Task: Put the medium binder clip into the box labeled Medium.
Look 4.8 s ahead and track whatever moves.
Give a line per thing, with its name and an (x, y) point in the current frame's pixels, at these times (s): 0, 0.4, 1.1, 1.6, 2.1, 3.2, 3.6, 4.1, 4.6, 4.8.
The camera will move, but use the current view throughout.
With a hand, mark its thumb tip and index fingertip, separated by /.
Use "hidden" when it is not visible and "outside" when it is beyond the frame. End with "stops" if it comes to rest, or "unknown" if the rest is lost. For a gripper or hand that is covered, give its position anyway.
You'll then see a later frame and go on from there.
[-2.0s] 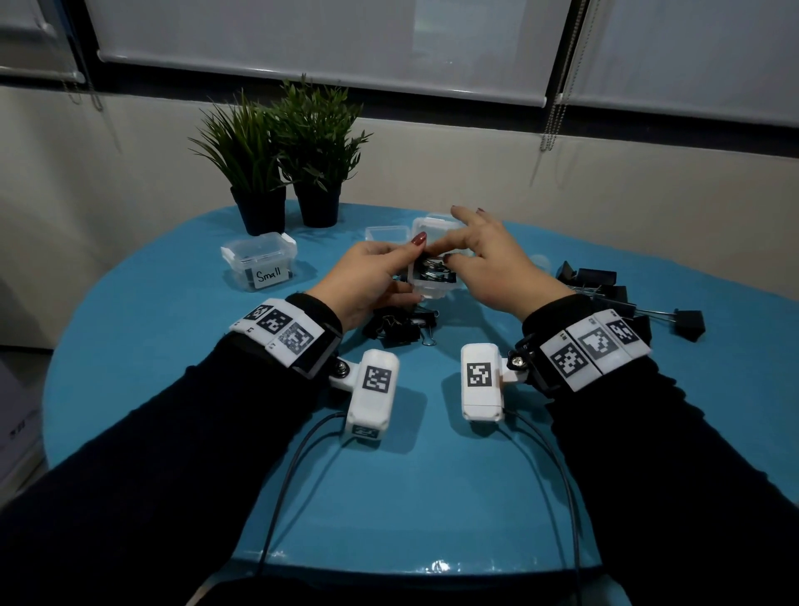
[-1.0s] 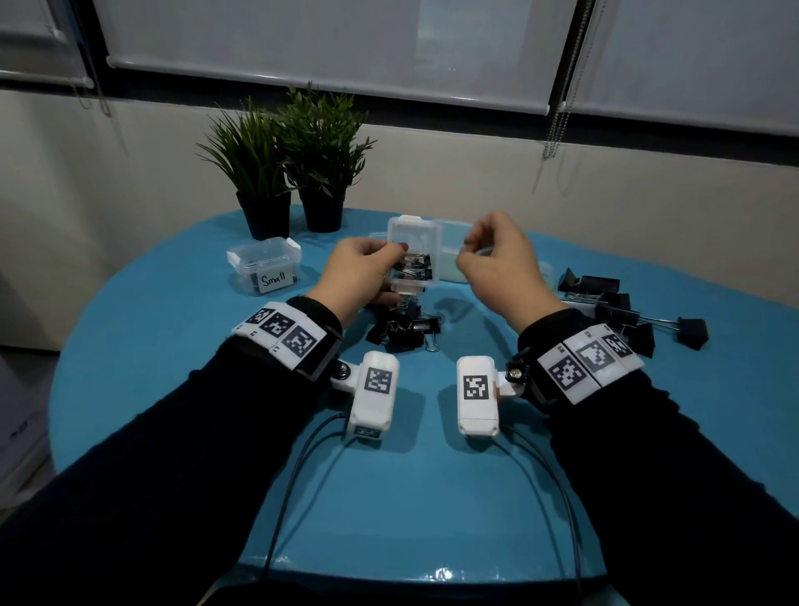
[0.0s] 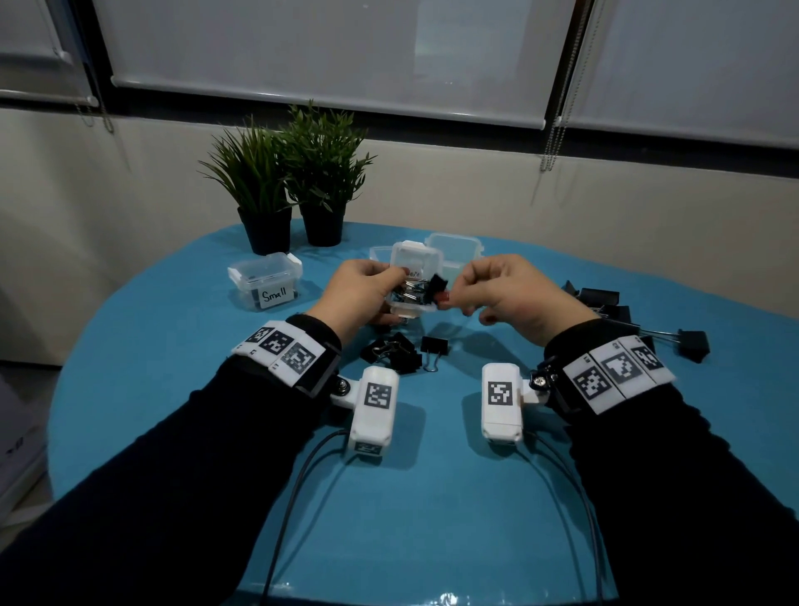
clear box labeled Medium: (416, 277) (422, 289) (429, 293) (421, 289) (416, 277) (425, 283) (427, 283) (427, 286) (434, 289) (440, 288)
black medium binder clip: (434, 287) (462, 240) (432, 293) (426, 294) (421, 279) hidden hidden hidden hidden hidden
black medium binder clip: (434, 346) (434, 346) (434, 346) (434, 346) (434, 346) (443, 343) (453, 345) (464, 247) (439, 268) (441, 273)
left hand: (407, 266)/(407, 276) (416, 272)/(416, 281) (427, 279)/(424, 284) (419, 268)/(416, 287) (406, 259)/(402, 276) (424, 273)/(413, 279) (426, 278)/(413, 279) (425, 278)/(415, 281) (434, 281)/(421, 284) (442, 281)/(428, 284)
right hand: (440, 303)/(459, 296) (465, 251)/(478, 243) (439, 284)/(438, 282) (441, 283)/(427, 281) (469, 260)/(460, 255) (444, 341)/(450, 336) (440, 350)/(452, 341) (461, 250)/(457, 239) (447, 272)/(443, 261) (443, 273)/(438, 263)

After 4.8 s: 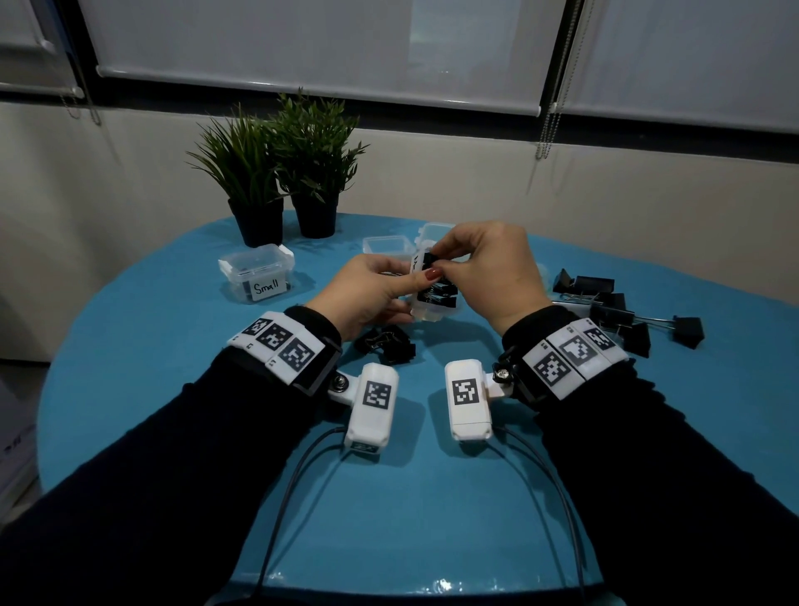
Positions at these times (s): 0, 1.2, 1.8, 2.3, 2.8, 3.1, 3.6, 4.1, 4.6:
clear box labeled Medium: (433, 277) (413, 273) (410, 275) (383, 251) (384, 249) (392, 262) (401, 279) (421, 279) (416, 273)
black medium binder clip: hidden hidden hidden (400, 350) (402, 340) (423, 249) (419, 257) stops
left hand: (434, 271)/(421, 274) (416, 255)/(405, 268) (413, 256)/(400, 269) (380, 233)/(372, 250) (378, 230)/(369, 247) (392, 242)/(378, 257) (405, 257)/(390, 276) (419, 262)/(401, 279) (412, 240)/(406, 270)
right hand: (436, 263)/(431, 252) (438, 276)/(431, 245) (440, 274)/(428, 246) (417, 287)/(422, 284) (398, 352)/(401, 337) (438, 254)/(435, 231) (431, 261)/(422, 249) (435, 260)/(423, 255) (433, 245)/(443, 240)

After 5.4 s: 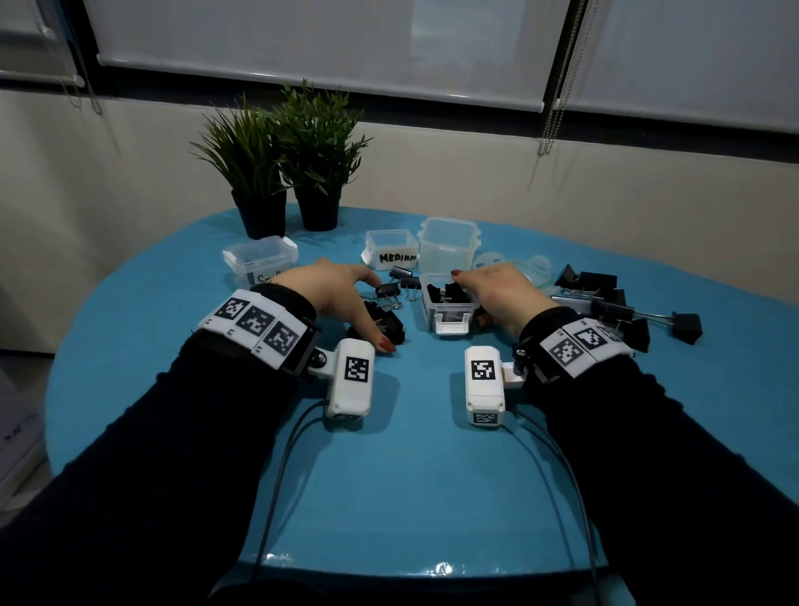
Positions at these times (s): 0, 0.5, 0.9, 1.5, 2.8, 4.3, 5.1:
clear box labeled Medium: (448, 304) (448, 306) (452, 283) (371, 318) (366, 300) (362, 311) (353, 303)
clear box labeled Small: (261, 261) (261, 261) (261, 261) (278, 254) (345, 249) (362, 267) (349, 259)
bunch of black binder clips: (385, 324) (396, 322) (421, 326) (427, 337) stops
left hand: (400, 353)/(383, 289) (390, 347)/(372, 273) (408, 343)/(408, 299) (310, 276)/(253, 237) (350, 266)/(352, 235) (359, 291)/(366, 245) (344, 294)/(348, 239)
right hand: (447, 273)/(454, 292) (454, 289)/(459, 304) (466, 264)/(465, 277) (371, 290)/(385, 309) (387, 326)/(398, 258) (385, 310)/(396, 266) (386, 295)/(395, 260)

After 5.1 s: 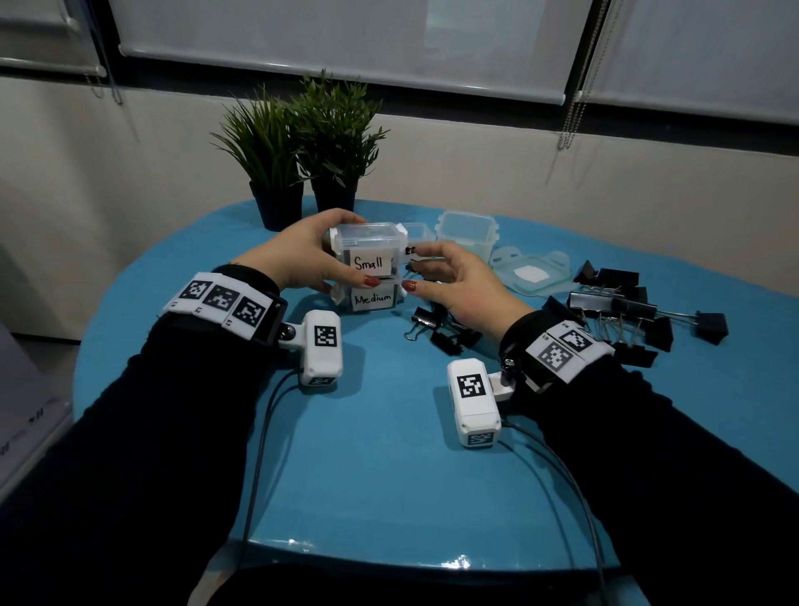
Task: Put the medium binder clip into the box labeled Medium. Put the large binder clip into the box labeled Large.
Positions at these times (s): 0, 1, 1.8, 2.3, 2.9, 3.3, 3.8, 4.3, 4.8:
clear box labeled Medium: (371, 295) (375, 296) (375, 296) (375, 296) (365, 290) (327, 267) stops
clear box labeled Small: (368, 251) (378, 253) (377, 256) (378, 255) (366, 248) (329, 230) (316, 230) stops
clear box labeled MEDIUM in bold capitals: (417, 240) (417, 240) (417, 240) (417, 240) (417, 240) (417, 240) (429, 235) (429, 242) (456, 214)
black binder clip with long silver handles: hidden hidden hidden hidden hidden hidden hidden (415, 253) (432, 238)
left hand: (362, 286)/(366, 231) (371, 284)/(374, 233) (373, 213)/(366, 230) (375, 224)/(352, 264) (374, 267)/(367, 216) (318, 241)/(320, 197) (397, 259)/(410, 232) (399, 260)/(403, 259) (440, 255)/(423, 218)
right hand: (404, 287)/(413, 253) (427, 281)/(424, 249) (402, 270)/(399, 226) (410, 279)/(404, 231) (438, 279)/(420, 230) (412, 311)/(418, 285) (430, 321)/(424, 302) (449, 303)/(439, 289) (435, 321)/(441, 300)

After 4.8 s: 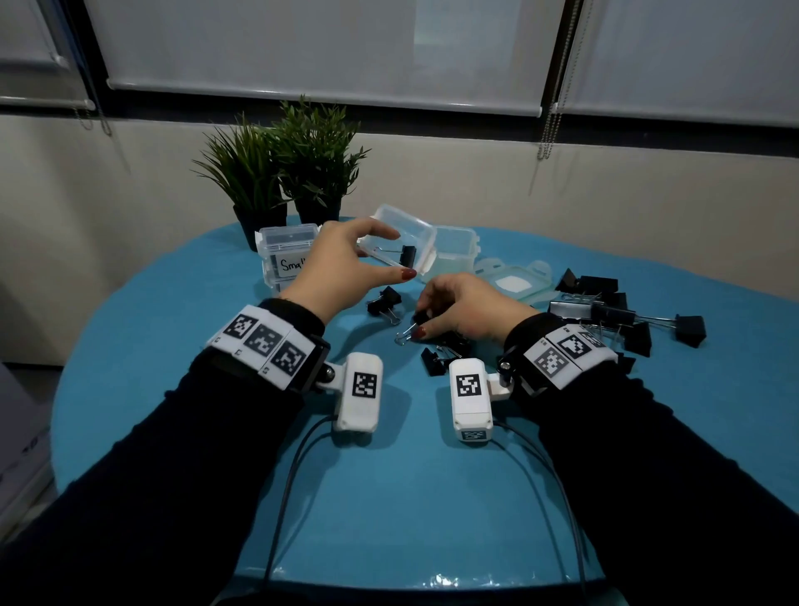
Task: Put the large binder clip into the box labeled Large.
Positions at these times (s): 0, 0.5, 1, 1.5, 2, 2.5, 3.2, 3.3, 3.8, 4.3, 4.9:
clear box labeled MEDIUM in bold capitals: (398, 240) (399, 267) (403, 267) (411, 274) (403, 273) (409, 272) (407, 276) (407, 277) (409, 275) (411, 281) (411, 246)
black binder clip with long silver handles: (407, 255) (401, 281) (405, 290) (409, 285) (413, 280) (417, 275) (420, 266) (420, 265) (422, 258) (447, 256) (433, 264)
left hand: (415, 271)/(397, 236) (394, 299)/(406, 258) (400, 267)/(394, 256) (421, 272)/(401, 254) (412, 250)/(400, 254) (406, 243)/(411, 253) (401, 246)/(410, 254) (401, 246)/(410, 255) (398, 248)/(398, 256) (412, 264)/(421, 264) (417, 277)/(414, 263)
right hand: (415, 336)/(421, 315) (421, 249)/(417, 268) (414, 278)/(426, 264) (404, 293)/(417, 278) (417, 277)/(418, 270) (418, 271)/(406, 264) (416, 278)/(397, 263) (414, 286)/(395, 268) (425, 248)/(416, 236) (422, 256)/(413, 247) (414, 267)/(409, 261)

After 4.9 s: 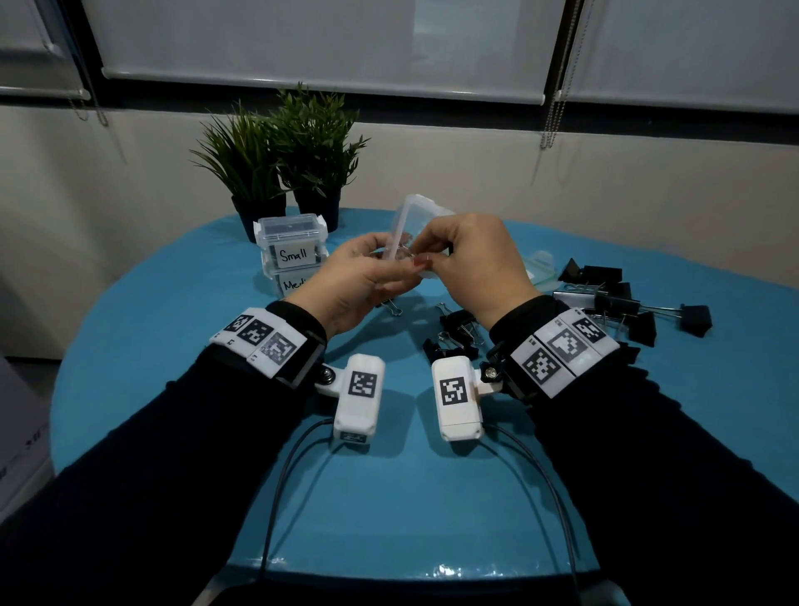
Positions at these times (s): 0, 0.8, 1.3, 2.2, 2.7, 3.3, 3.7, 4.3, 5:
clear box labeled MEDIUM in bold capitals: (413, 232) (406, 240) (407, 250) (414, 264) (401, 257) (373, 239) (378, 260) (387, 258) (374, 254)
black binder clip with long silver handles: (436, 253) (416, 264) (418, 274) (422, 291) (422, 284) (461, 289) (457, 316) hidden hidden
left hand: (419, 266)/(416, 253) (398, 238)/(411, 250) (400, 238)/(404, 253) (415, 260)/(406, 267) (401, 242)/(395, 255) (354, 209)/(373, 239) (376, 241)/(382, 269) (378, 246)/(401, 279) (369, 236)/(379, 266)
right hand: (416, 256)/(411, 251) (418, 284)/(395, 265) (409, 292)/(381, 275) (404, 312)/(405, 288) (413, 273)/(419, 274) (444, 266)/(434, 273) (423, 292)/(422, 277) (420, 318)/(412, 310) (448, 318)/(457, 313)

